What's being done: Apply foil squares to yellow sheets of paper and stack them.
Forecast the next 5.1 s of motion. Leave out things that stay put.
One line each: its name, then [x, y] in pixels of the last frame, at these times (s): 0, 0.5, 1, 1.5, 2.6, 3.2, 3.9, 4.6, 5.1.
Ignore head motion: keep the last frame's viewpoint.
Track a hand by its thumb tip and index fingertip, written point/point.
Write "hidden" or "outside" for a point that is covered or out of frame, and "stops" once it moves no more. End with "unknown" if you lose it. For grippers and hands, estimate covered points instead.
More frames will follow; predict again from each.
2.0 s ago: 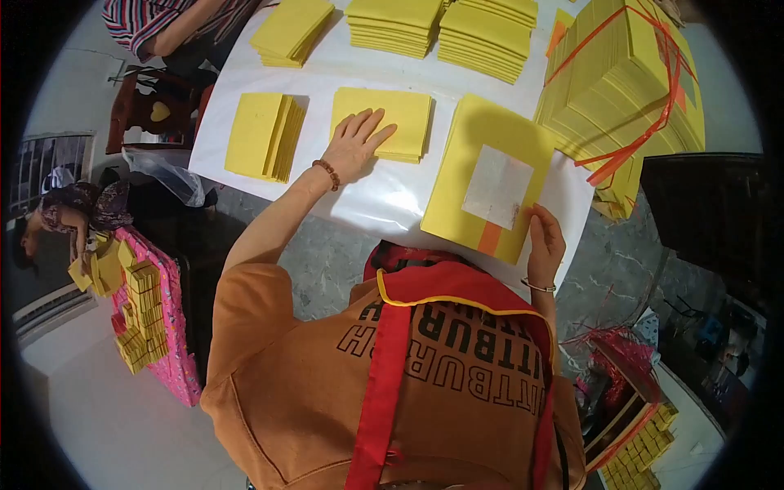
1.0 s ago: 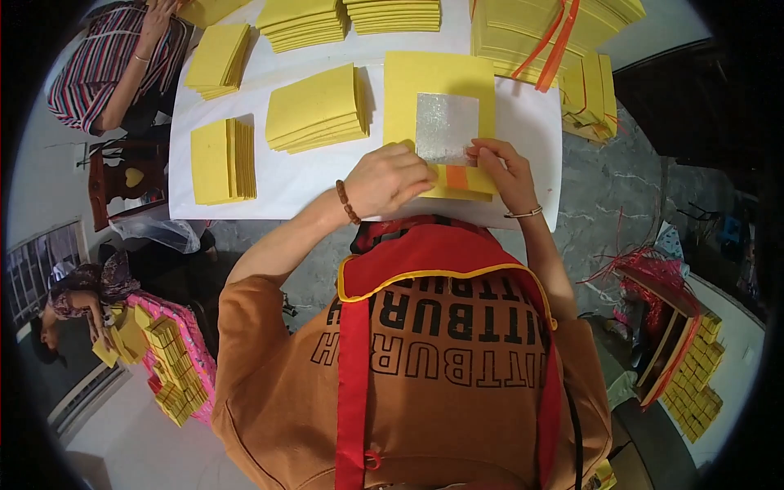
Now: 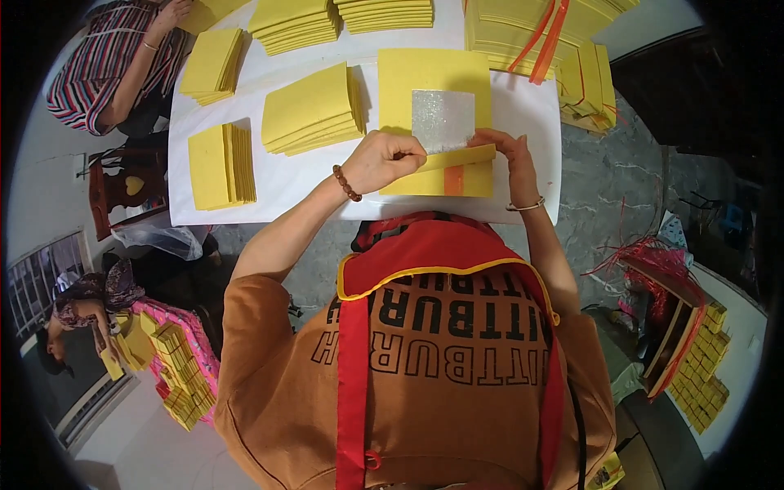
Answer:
yellow foil paper packet: [435, 116] [436, 117] [441, 123] [434, 119] [436, 108] [385, 83] [316, 110] [303, 98] [303, 98]
left hand: [419, 161]/[418, 163] [388, 151]/[408, 135] [396, 144]/[393, 141] [393, 136]/[378, 104] [440, 162]/[445, 125] [372, 110]/[379, 77] [319, 148]/[326, 111] [364, 150]/[383, 114] [428, 180]/[426, 171]
right hand: [520, 134]/[475, 132] [481, 161]/[479, 151] [472, 156]/[471, 141] [469, 138]/[484, 102] [448, 190]/[453, 145] [536, 135]/[525, 112] [493, 149]/[486, 138] [480, 151]/[476, 138] [492, 140]/[477, 135]

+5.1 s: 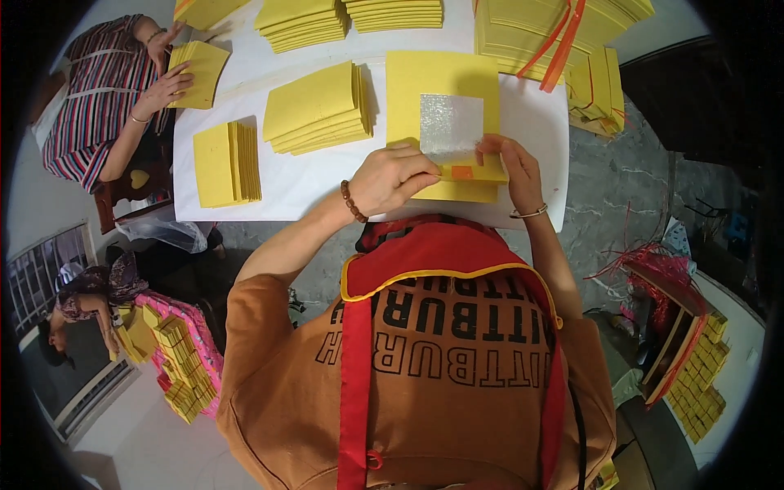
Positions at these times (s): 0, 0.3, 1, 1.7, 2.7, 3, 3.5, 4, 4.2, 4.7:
yellow foil paper packet: [445, 122] [442, 121] [444, 119] [449, 124] [444, 119] [445, 118] [445, 114] [441, 109] [441, 109] [327, 97]
left hand: [433, 184]/[432, 175] [427, 175]/[426, 174] [429, 169]/[429, 162] [402, 152]/[400, 148] [403, 145]/[403, 119] [430, 139]/[436, 109] [463, 166]/[475, 127] [443, 166]/[459, 137] [443, 154]/[457, 122] [326, 128]/[332, 98]
right hand: [500, 145]/[485, 139] [503, 140]/[483, 137] [486, 162]/[483, 142] [483, 164]/[480, 143] [482, 149]/[488, 123] [481, 148]/[489, 123] [459, 196]/[475, 155] [492, 173]/[494, 146] [545, 145]/[533, 128] [343, 76]/[369, 58]

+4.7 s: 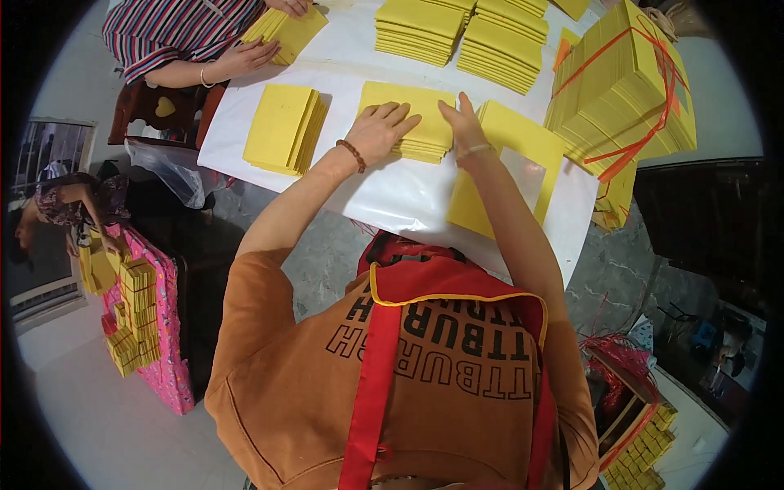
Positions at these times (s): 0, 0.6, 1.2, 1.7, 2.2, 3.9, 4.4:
yellow foil paper packet: [408, 114] [407, 116] [397, 118] [409, 133] [385, 99] hidden hidden
stack of folded yellow papers: [408, 124] [409, 123] [400, 118] [403, 110] [386, 73] [469, 119] [456, 119]
left hand: [397, 141]/[414, 117] [389, 113]/[372, 124] [379, 121]/[362, 114] [388, 149]/[345, 98] [358, 104]/[304, 60] [430, 104]/[410, 80] [431, 100]/[402, 78]
right hand: [436, 103]/[455, 96] [433, 115]/[447, 114] [427, 110]/[441, 109] [450, 137]/[434, 72] [431, 100]/[444, 34] [500, 137]/[465, 123] [496, 134]/[462, 123]

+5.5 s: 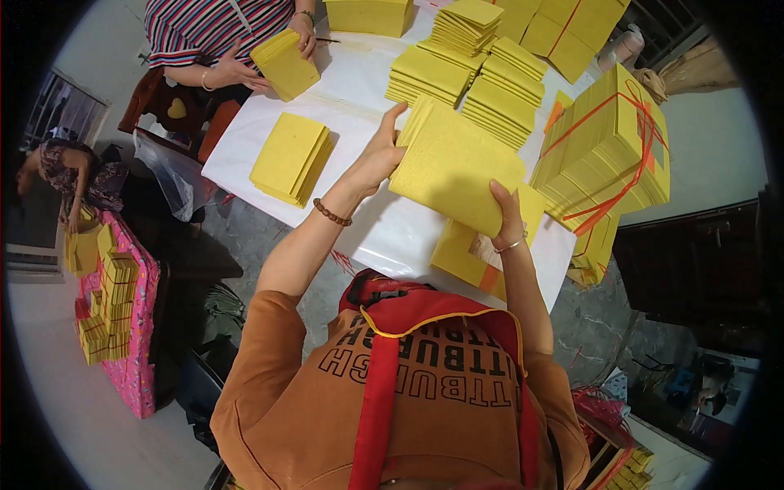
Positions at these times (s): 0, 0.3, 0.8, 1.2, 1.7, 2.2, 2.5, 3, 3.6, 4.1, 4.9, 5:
yellow foil paper packet: [457, 169] [422, 158] [401, 162] stops
stack of folded yellow papers: [453, 162] [419, 105] [314, 75] [410, 127] [493, 93] [537, 59] [539, 55] [521, 56] [511, 58] [512, 53] hidden hidden
left hand: [423, 150]/[406, 110] [407, 124]/[380, 71] [281, 83]/[254, 69] [361, 111]/[368, 89] [438, 59]/[439, 57] [532, 45]/[533, 45] [536, 41]/[537, 42] [460, 11]/[441, 13] [452, 23]/[446, 26] [460, 19]/[441, 18] [445, 172]/[448, 174] [442, 193]/[444, 192]
right hand: [492, 182]/[494, 162] [454, 171]/[447, 163] [418, 162]/[428, 157] [484, 104]/[471, 96] [520, 106]/[513, 97] [567, 79]/[552, 79] [562, 63]/[551, 63] [536, 59]/[530, 62] [523, 58]/[520, 66] [532, 51]/[524, 61] [540, 234]/[544, 218] [542, 252]/[543, 240]

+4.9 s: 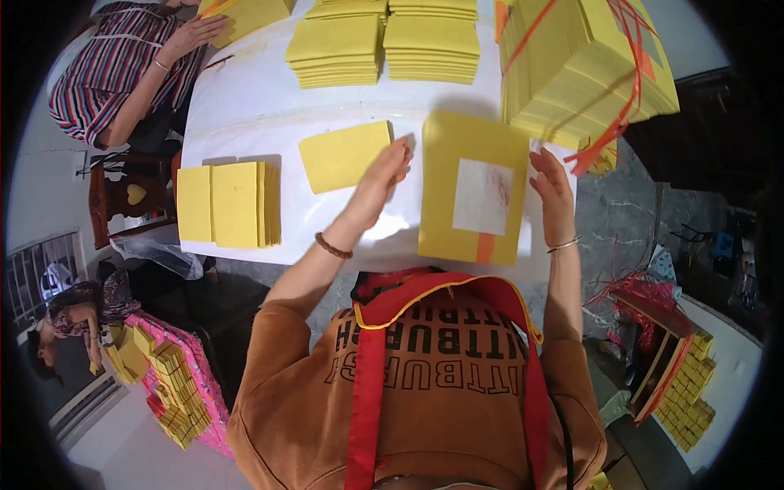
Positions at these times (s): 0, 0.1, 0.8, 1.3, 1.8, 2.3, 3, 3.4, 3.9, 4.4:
yellow foil paper packet: [347, 156] [347, 156] [347, 156] [347, 156] [351, 153] [356, 141] [354, 145] stops
left hand: [397, 151]/[405, 142] [404, 173]/[410, 162] [405, 160]/[418, 151] [403, 183]/[418, 165] [362, 174]/[366, 151] [363, 164]/[370, 146] [374, 170]/[378, 149] [405, 183]/[413, 165] [451, 260]/[459, 236] [455, 230]/[450, 223]
right hand: [533, 176]/[532, 151] [542, 190]/[540, 170] [535, 162]/[508, 143] [535, 189]/[508, 168] [548, 190]/[523, 174] [542, 190]/[522, 174] [540, 186]/[516, 171] [533, 185]/[513, 164] [506, 230]/[496, 219] [540, 208]/[502, 207]

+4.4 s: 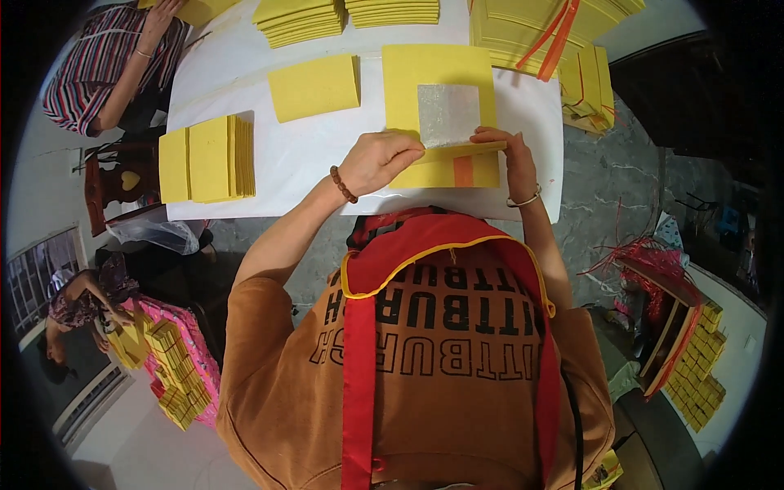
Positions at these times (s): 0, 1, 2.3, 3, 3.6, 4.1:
yellow foil paper packet: [440, 110] [439, 121] [445, 145] [442, 115] stops
left hand: [420, 155]/[416, 150] [415, 149]/[414, 153] [387, 180]/[418, 172] [401, 127]/[389, 106] [400, 118]/[382, 78] [457, 158]/[461, 115]
right hand: [516, 131]/[477, 136] [473, 163]/[480, 119] [484, 180]/[475, 158] [475, 140]/[478, 119] [471, 137]/[477, 117] [463, 173]/[480, 133]

